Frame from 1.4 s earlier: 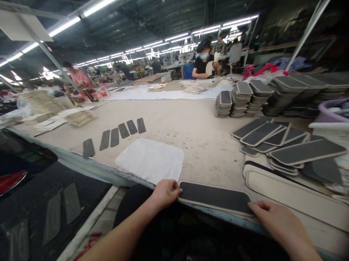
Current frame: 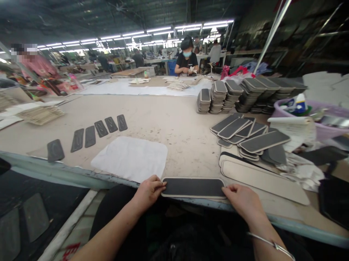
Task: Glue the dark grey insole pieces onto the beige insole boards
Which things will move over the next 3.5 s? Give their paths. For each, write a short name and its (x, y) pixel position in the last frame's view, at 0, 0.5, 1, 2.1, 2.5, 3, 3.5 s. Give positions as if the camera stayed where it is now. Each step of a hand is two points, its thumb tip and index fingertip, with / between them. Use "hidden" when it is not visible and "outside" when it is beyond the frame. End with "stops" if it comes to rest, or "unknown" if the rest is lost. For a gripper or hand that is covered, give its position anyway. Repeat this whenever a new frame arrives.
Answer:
dark grey insole piece: (193, 187) (192, 188) (188, 186) (192, 186) (188, 186) (216, 141) hidden
beige insole board: (193, 188) (193, 189) (188, 187) (191, 186) (185, 186) (209, 143) hidden
left hand: (166, 186)/(167, 190) (165, 186)/(165, 191) (165, 187)/(166, 186) (174, 196)/(176, 179) (171, 190)/(173, 180) (221, 136)/(209, 138) (252, 180)/(258, 166)
right hand: (224, 187)/(226, 195) (216, 183)/(224, 170) (201, 195)/(207, 177) (204, 194)/(213, 177) (214, 186)/(219, 171) (189, 215)/(192, 213) (185, 215)/(191, 211)

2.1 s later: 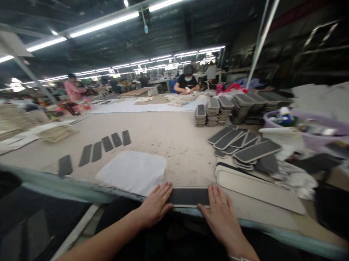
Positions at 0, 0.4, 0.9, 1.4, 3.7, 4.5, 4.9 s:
dark grey insole piece: (190, 196) (185, 196) (207, 152) hidden hidden hidden hidden
beige insole board: (190, 198) (186, 198) (207, 154) hidden hidden hidden hidden
dark grey insole piece: hidden hidden hidden hidden hidden (176, 193) (183, 190)
beige insole board: (259, 190) (259, 190) (259, 190) (265, 190) (179, 199) (190, 206) (190, 206)
left hand: (172, 206)/(175, 189) (170, 200)/(172, 191) (209, 147)/(201, 150) (247, 190)/(253, 175) (45, 212)/(41, 211) (149, 189)/(153, 185) (152, 185)/(152, 186)
right hand: (202, 205)/(211, 188) (209, 195)/(213, 181) (185, 224)/(188, 222) (183, 225)/(189, 222) (193, 207)/(196, 185) (211, 189)/(205, 188) (218, 192)/(220, 190)

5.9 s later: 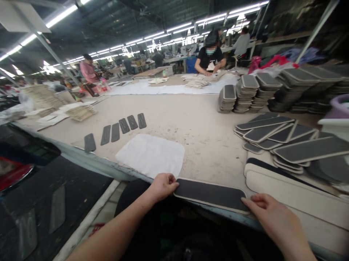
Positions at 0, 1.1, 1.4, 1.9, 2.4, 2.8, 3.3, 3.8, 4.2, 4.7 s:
dark grey insole piece: (210, 194) (207, 193) (209, 194) (209, 193) (208, 193) (202, 191) (201, 189) (206, 193) (206, 191) (204, 189)
beige insole board: (210, 196) (207, 194) (209, 196) (209, 195) (208, 194) (202, 193) (202, 191) (206, 194) (206, 193) (205, 191)
left hand: (178, 184)/(175, 186) (177, 182)/(174, 180) (173, 180)/(174, 177) (177, 188)/(180, 190) (177, 187)/(179, 191) (177, 187)/(179, 192) (176, 187)/(178, 187) (236, 226)/(224, 187) (183, 207)/(185, 179) (183, 201)/(186, 179)
right hand: (244, 198)/(251, 202) (244, 198)/(248, 200) (242, 199)/(248, 200) (243, 198)/(247, 200) (244, 199)/(246, 200) (219, 197)/(226, 179) (221, 202)/(231, 183) (225, 205)/(229, 186) (222, 202)/(230, 184) (216, 207)/(226, 187)

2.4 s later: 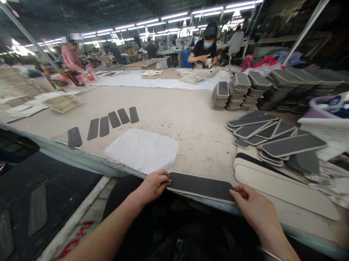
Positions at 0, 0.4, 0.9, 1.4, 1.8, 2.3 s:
left hand: (170, 182)/(172, 186) (170, 182)/(172, 187) (169, 182)/(171, 182) (225, 216)/(215, 181) (176, 201)/(178, 174) (175, 195)/(179, 174)
right hand: (233, 191)/(235, 192) (210, 190)/(218, 173) (212, 194)/(221, 177) (215, 198)/(219, 179) (213, 195)/(221, 177) (207, 200)/(217, 181)

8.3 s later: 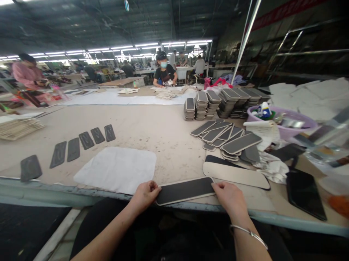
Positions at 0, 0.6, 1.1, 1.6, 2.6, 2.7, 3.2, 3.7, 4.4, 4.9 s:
left hand: (160, 188)/(157, 193) (160, 187)/(158, 191) (160, 187)/(157, 188) (156, 195)/(162, 196) (157, 195)/(161, 196) (157, 195)/(161, 196) (157, 195)/(161, 198) (157, 194)/(159, 196) (183, 209)/(182, 185) (170, 208)/(171, 184)
right hand: (214, 183)/(214, 190) (213, 184)/(216, 191) (213, 183)/(215, 191) (212, 184)/(215, 191) (214, 185)/(215, 191) (214, 185)/(215, 191) (210, 183)/(217, 175) (194, 192)/(201, 176) (195, 192)/(203, 177) (180, 207)/(184, 186)

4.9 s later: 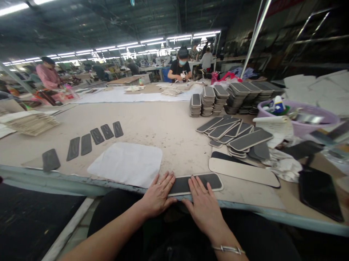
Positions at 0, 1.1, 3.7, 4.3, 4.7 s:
beige insole board: (243, 172) (243, 172) hidden (194, 184) (197, 187)
left hand: (176, 201)/(177, 179) (182, 190)/(176, 185) unknown
right hand: (185, 200)/(190, 180) (189, 234)/(185, 223) unknown

